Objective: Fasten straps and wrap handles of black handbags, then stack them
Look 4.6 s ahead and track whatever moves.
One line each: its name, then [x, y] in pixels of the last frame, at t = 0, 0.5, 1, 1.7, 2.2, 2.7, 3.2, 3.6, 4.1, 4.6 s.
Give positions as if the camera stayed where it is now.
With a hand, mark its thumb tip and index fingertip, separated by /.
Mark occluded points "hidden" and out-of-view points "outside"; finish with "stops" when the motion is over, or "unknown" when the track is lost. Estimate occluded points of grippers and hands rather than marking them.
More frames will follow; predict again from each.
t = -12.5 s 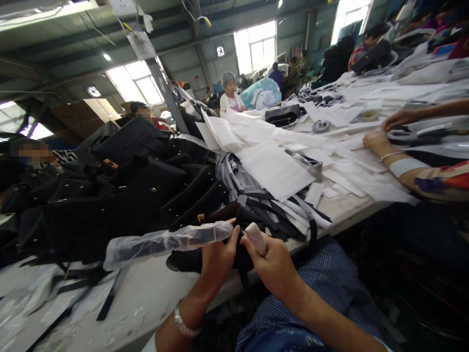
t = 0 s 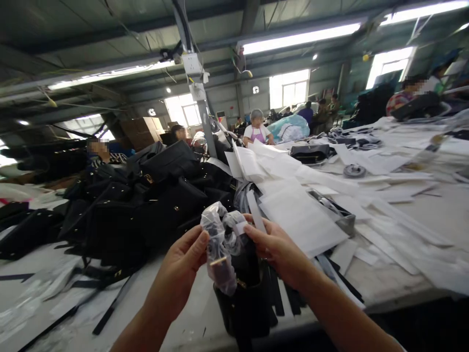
black handbag with plastic-wrapped handles: [243, 288] [244, 328] [247, 336] [246, 319] [245, 322] [236, 323] [232, 329] [236, 329] [234, 335] [238, 339]
white foam wrapping strip: [255, 211] [214, 234] [214, 236] [211, 227] [211, 227] [205, 234] [208, 239] [213, 242] [208, 240] [207, 243]
left hand: [211, 231]/[218, 222] [209, 236]/[203, 231] [211, 237]/[217, 231] [207, 235]/[208, 221] [211, 243]/[212, 224] [206, 238]/[191, 213] [205, 241]/[208, 226] [215, 246]/[210, 229] [203, 250]/[207, 232] [202, 254]/[199, 232]
right hand: [245, 225]/[238, 220] [214, 237]/[213, 217] [228, 231]/[217, 223] [227, 237]/[226, 237] [210, 238]/[218, 253] [205, 240]/[208, 247] [224, 240]/[211, 234] [216, 251]/[214, 233] [211, 242]/[216, 231] [207, 259]/[215, 249]

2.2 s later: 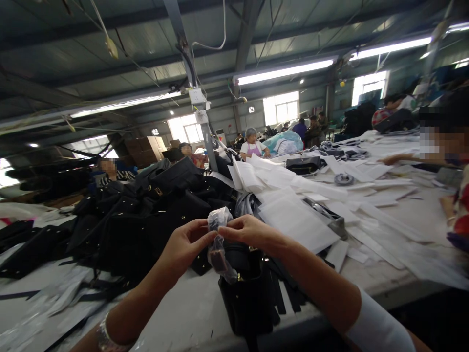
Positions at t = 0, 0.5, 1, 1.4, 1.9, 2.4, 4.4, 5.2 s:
black handbag with plastic-wrapped handles: [247, 291] [240, 295] [237, 294] [241, 294] [239, 299] [243, 303] hidden hidden
white foam wrapping strip: [218, 223] [214, 229] [216, 231] [221, 234] [217, 233] [215, 235] hidden hidden
left hand: [219, 233]/[219, 222] [215, 231]/[201, 216] [215, 232]/[215, 224] [223, 235]/[217, 226] [214, 238]/[216, 227] [212, 244]/[209, 228] unknown
right hand: [218, 229]/[224, 245] [215, 230]/[216, 239] [229, 228]/[218, 228] [224, 237]/[221, 228] [219, 234]/[222, 228] [217, 245]/[222, 240] [328, 208]/[331, 209] [345, 223]/[346, 225]

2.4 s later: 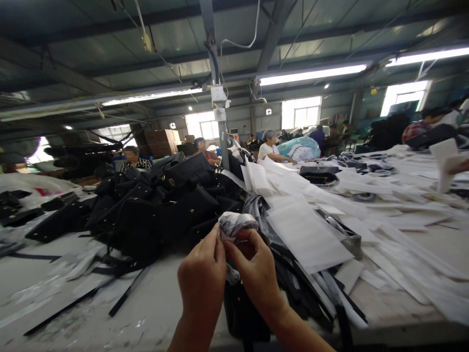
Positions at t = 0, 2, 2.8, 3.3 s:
black handbag with plastic-wrapped handles: [248, 305] hidden hidden [260, 267]
white foam wrapping strip: [226, 233] hidden hidden [251, 235]
right hand: [227, 242]/[232, 239] [344, 224]/[347, 225] [362, 243]/[363, 245] [329, 234]/[322, 240]

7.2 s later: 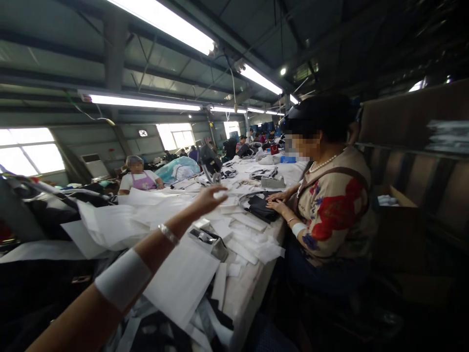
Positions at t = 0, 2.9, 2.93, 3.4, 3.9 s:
black handbag with plastic-wrapped handles: [211, 161] [202, 180] stops

